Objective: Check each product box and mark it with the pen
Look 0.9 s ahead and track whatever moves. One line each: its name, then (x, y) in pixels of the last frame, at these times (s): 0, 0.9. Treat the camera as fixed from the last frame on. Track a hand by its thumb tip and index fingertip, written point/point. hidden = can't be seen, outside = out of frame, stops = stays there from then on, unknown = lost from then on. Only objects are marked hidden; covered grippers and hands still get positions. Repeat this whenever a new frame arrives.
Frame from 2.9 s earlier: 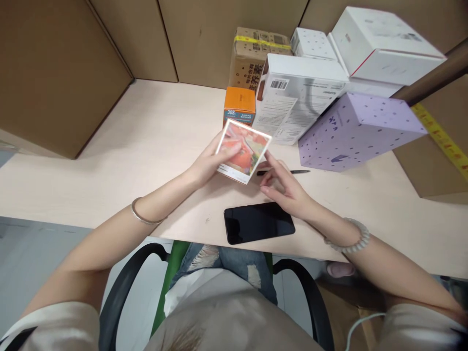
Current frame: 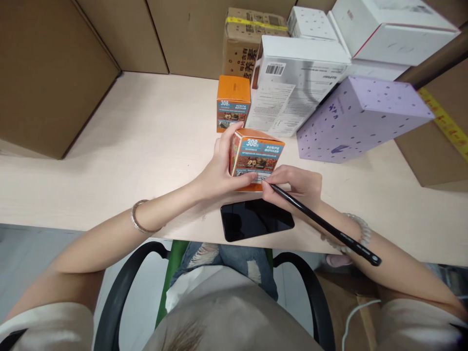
right hand: (262, 181)/(265, 191) (259, 188)/(261, 200)

